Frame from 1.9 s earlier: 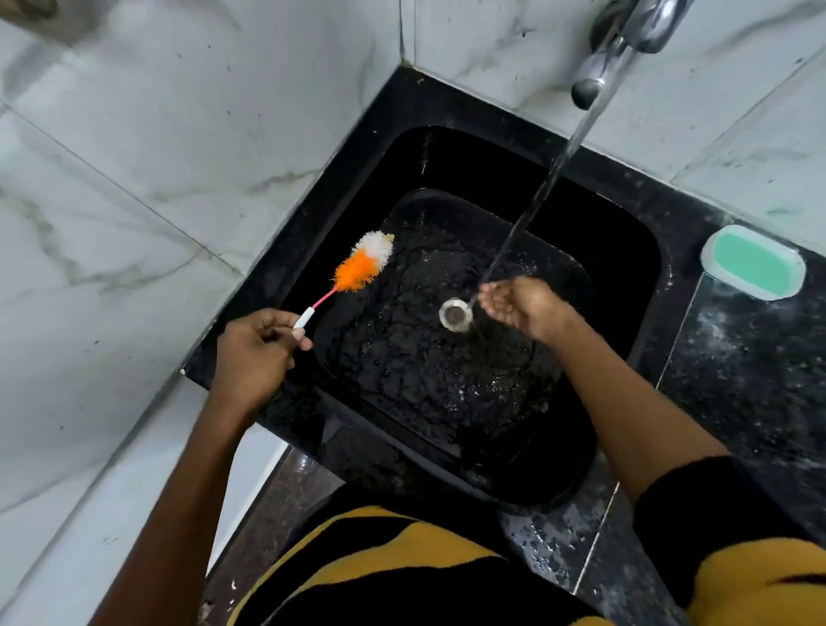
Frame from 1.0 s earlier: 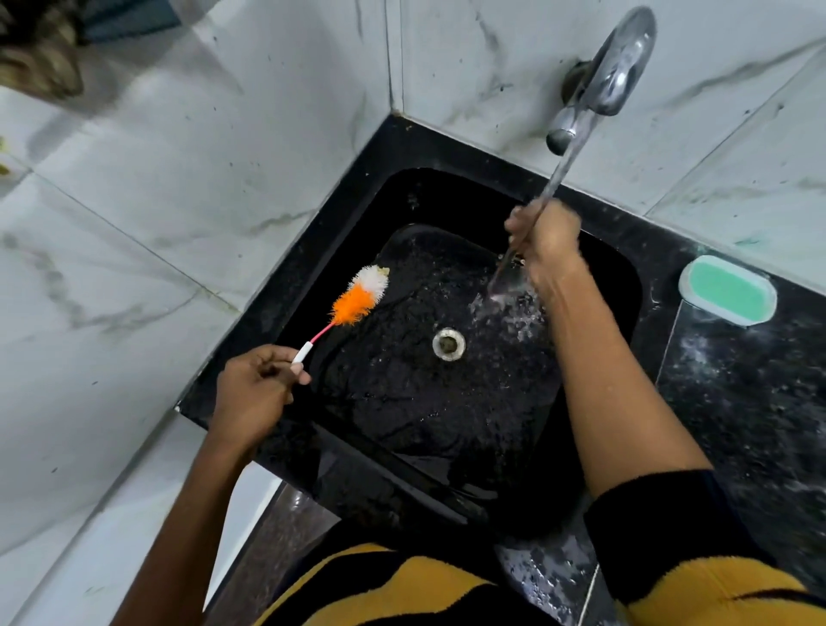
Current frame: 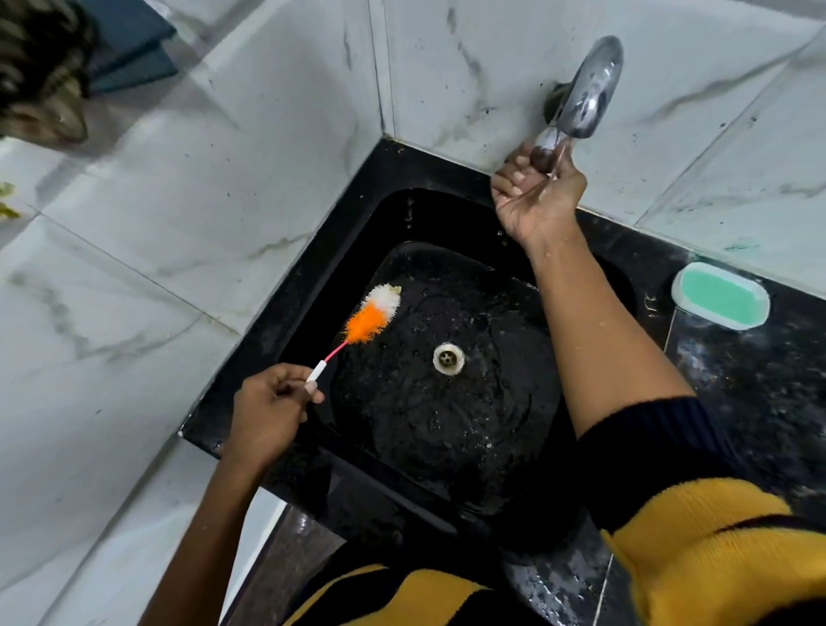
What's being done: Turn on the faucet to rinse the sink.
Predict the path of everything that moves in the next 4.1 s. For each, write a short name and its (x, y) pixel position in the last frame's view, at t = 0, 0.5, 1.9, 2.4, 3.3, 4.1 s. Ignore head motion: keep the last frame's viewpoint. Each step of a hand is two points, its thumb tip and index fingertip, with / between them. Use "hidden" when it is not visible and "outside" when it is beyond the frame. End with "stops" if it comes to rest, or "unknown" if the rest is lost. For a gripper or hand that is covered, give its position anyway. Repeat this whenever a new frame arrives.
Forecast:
right hand: (556, 140)/(529, 152) (510, 288)/(528, 302) (558, 172)/(547, 168) (544, 135)/(540, 134) (532, 140)/(535, 151) (532, 229)/(511, 220)

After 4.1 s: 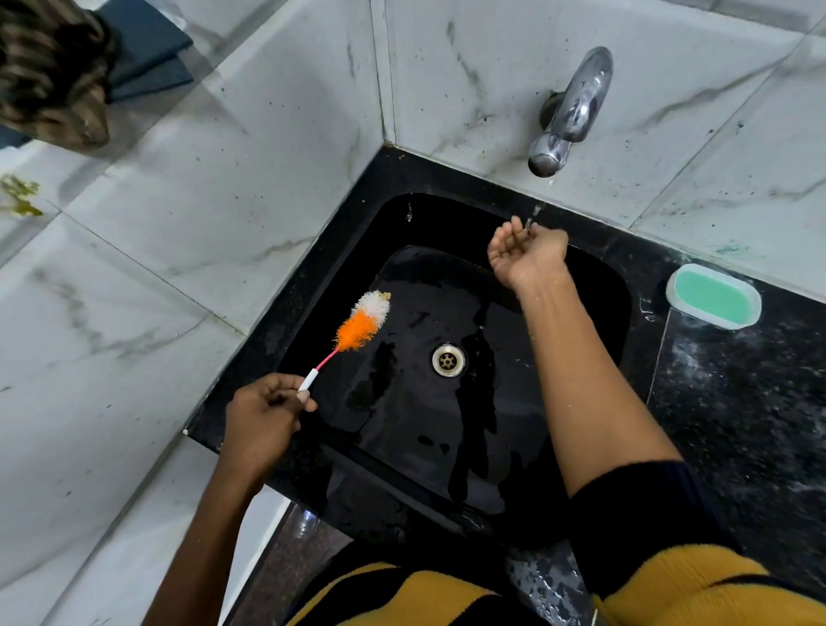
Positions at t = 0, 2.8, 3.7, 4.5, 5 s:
right hand: (529, 232)/(509, 222) (508, 308)/(517, 330) (470, 262)/(474, 257) (489, 328)/(477, 333) (540, 131)/(540, 141)

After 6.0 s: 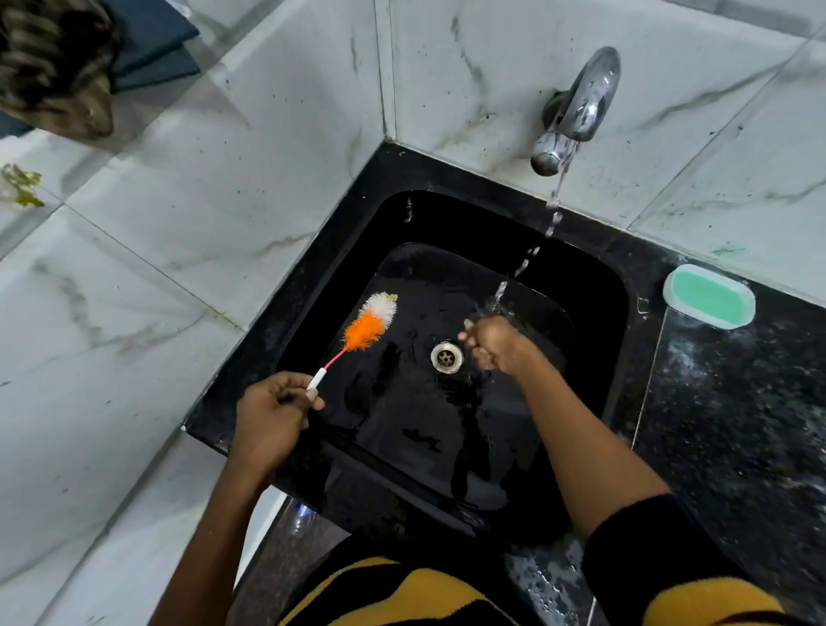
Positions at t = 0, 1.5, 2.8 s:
orange and white bottle brush: (351, 345) (515, 403) (673, 435)
left hand: (311, 390)/(319, 387) (447, 458)/(458, 454) (433, 492)/(458, 465)
right hand: (477, 335)/(469, 335) (504, 430)/(503, 446) (654, 466)/(664, 471)

